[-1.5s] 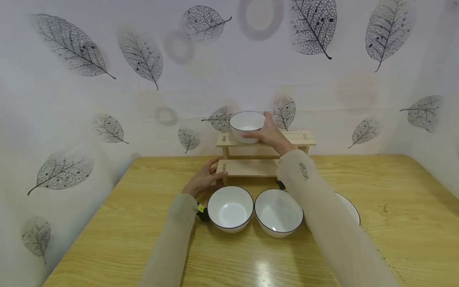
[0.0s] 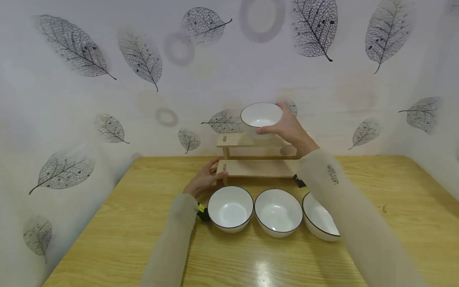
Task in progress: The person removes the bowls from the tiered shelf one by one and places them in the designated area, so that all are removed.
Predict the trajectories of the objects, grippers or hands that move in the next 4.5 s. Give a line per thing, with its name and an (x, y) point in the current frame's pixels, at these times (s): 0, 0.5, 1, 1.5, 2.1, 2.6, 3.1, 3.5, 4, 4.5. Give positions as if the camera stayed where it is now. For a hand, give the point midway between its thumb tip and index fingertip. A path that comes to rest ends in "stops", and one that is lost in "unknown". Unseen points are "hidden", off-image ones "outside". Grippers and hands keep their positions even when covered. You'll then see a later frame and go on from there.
white bowl with dark rim: (261, 120) (274, 119) (285, 122) (298, 126) (315, 132) (324, 139) (330, 146) (337, 152) (344, 160) (353, 168)
right hand: (265, 117) (278, 115) (291, 118) (305, 122) (321, 128) (329, 136) (336, 144) (344, 150) (350, 157) (359, 166)

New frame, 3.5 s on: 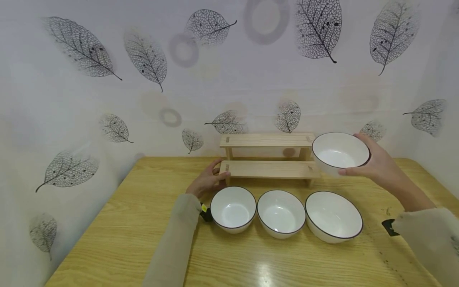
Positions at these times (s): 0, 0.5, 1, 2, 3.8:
white bowl with dark rim: (341, 154) (348, 162) (357, 170) (371, 184) (389, 216)
right hand: (347, 151) (354, 159) (362, 168) (377, 183) (393, 209)

